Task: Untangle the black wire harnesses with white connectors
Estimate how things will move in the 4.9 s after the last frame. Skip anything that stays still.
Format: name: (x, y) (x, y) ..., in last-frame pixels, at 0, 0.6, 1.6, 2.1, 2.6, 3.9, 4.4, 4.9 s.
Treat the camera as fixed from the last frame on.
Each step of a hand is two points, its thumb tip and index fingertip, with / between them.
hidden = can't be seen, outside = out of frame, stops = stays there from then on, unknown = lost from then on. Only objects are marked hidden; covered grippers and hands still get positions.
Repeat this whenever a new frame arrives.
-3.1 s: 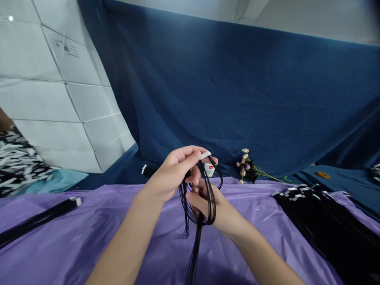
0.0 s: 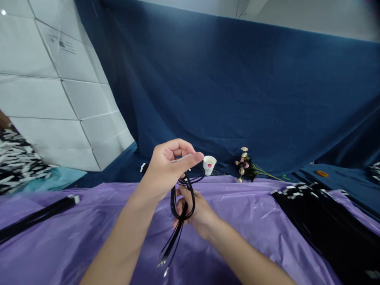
black wire harness with white connectors: (183, 202) (181, 192) (189, 169) (188, 169) (168, 170) (217, 199) (221, 181) (222, 180)
left hand: (205, 157)/(193, 158) (200, 149)/(188, 155) (194, 137)/(184, 141) (177, 122)/(166, 137) (135, 107)/(139, 126) (208, 148)/(219, 173) (190, 139)/(210, 165) (181, 142)/(206, 170)

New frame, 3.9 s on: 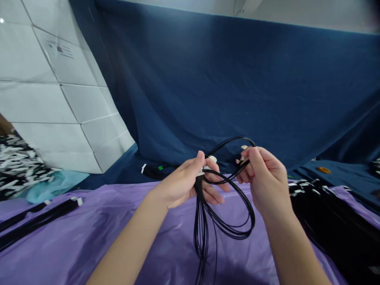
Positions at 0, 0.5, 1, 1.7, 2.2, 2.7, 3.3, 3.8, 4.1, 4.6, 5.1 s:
black wire harness with white connectors: (215, 198) (219, 180) (219, 180) (219, 181) (218, 184) (220, 194) (214, 198) (214, 199) (214, 201) stops
left hand: (205, 148)/(217, 172) (186, 139)/(207, 164) (177, 143)/(203, 170) (182, 140)/(203, 167) (194, 138)/(209, 163) (207, 147)/(214, 175) (201, 145)/(215, 176) (199, 145)/(220, 177) (202, 149)/(221, 178) (209, 153)/(225, 188) (211, 153)/(221, 189)
right hand: (252, 147)/(242, 158) (223, 158)/(220, 163) (206, 177)/(204, 178) (218, 179)/(217, 176) (302, 159)/(294, 158) (358, 148)/(343, 156) (242, 175)/(243, 177) (237, 177)/(237, 180) (235, 177)/(238, 188) (227, 177)/(226, 181) (226, 175)/(226, 174)

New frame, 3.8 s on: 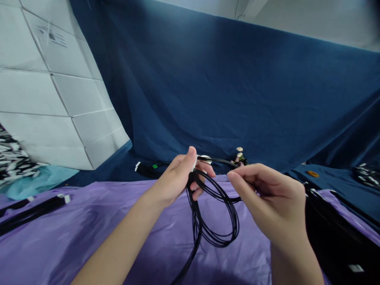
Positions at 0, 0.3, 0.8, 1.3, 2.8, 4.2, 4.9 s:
black wire harness with white connectors: (208, 199) (207, 201) (209, 204) (209, 203) (213, 182) (214, 185) (212, 194)
left hand: (195, 145)/(214, 178) (197, 149)/(216, 179) (205, 153)/(218, 189) (206, 153)/(214, 190) (192, 142)/(210, 161) (190, 139)/(207, 161) (197, 145)/(211, 170)
right hand: (231, 178)/(231, 181) (229, 178)/(231, 189) (221, 178)/(220, 181) (220, 176)/(220, 175) (209, 175)/(204, 175) (249, 161)/(245, 168) (305, 151)/(291, 154)

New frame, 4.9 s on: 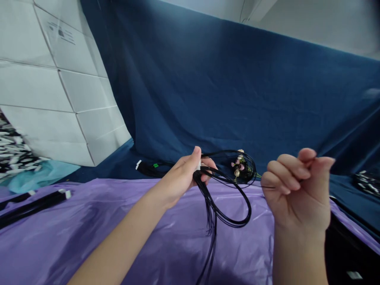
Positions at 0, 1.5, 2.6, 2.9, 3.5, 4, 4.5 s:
black wire harness with white connectors: (216, 194) (218, 196) (214, 197) (216, 202) (217, 188) (224, 180) (227, 181)
left hand: (202, 144)/(215, 171) (206, 146)/(221, 174) (208, 153)/(223, 179) (211, 156)/(219, 186) (199, 142)/(218, 168) (192, 138)/(212, 158) (195, 139)/(216, 160)
right hand: (311, 154)/(296, 157) (243, 172)/(244, 174) (235, 176)/(234, 178) (225, 178)/(221, 177) (259, 160)/(253, 156) (217, 175)/(212, 177) (215, 176)/(210, 176)

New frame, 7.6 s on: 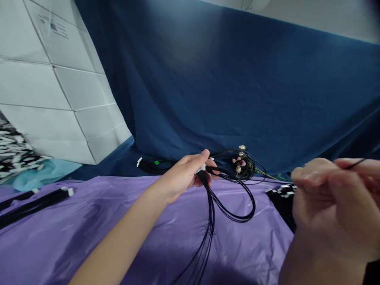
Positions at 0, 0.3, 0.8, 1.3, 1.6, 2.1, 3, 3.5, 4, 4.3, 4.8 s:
black wire harness with white connectors: (218, 192) (218, 196) (218, 200) (218, 200) (218, 199) (218, 199) (217, 199) (218, 200) (217, 198) (214, 183) (214, 179)
left hand: (213, 148)/(216, 168) (211, 148)/(217, 170) (217, 151)/(224, 176) (214, 150)/(221, 181) (214, 151)/(229, 172) (213, 150)/(222, 178) (214, 151)/(216, 184) (214, 151)/(216, 184) (213, 150)/(216, 183) (202, 141)/(220, 159) (195, 134)/(213, 145)
right hand: (317, 169)/(334, 165) (251, 183)/(248, 183) (237, 178)/(232, 178) (237, 180)/(231, 177) (236, 181)/(230, 180) (235, 179)/(229, 179) (233, 176)/(229, 177) (232, 177)/(227, 177) (232, 176)/(228, 173) (240, 167)/(250, 159) (232, 174)/(234, 182)

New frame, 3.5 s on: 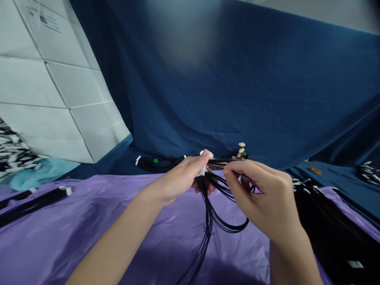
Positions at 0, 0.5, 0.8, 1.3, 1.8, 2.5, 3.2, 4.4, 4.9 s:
black wire harness with white connectors: (216, 199) (215, 197) (212, 182) (212, 178) (220, 179) (218, 186) (219, 183) (219, 190) (217, 193)
left hand: (212, 149)/(215, 183) (211, 148)/(214, 181) (199, 138)/(219, 156) (192, 131)/(212, 143) (194, 135)/(216, 144) (195, 136)/(218, 151) (199, 139)/(221, 155) (205, 143)/(226, 163) (212, 150)/(228, 175)
right hand: (231, 175)/(225, 176) (231, 174)/(226, 171) (239, 165)/(249, 156) (230, 172)/(232, 181) (215, 174)/(211, 175) (242, 161)/(240, 167) (359, 138)/(336, 140) (243, 170)/(243, 173) (242, 172)/(242, 186)

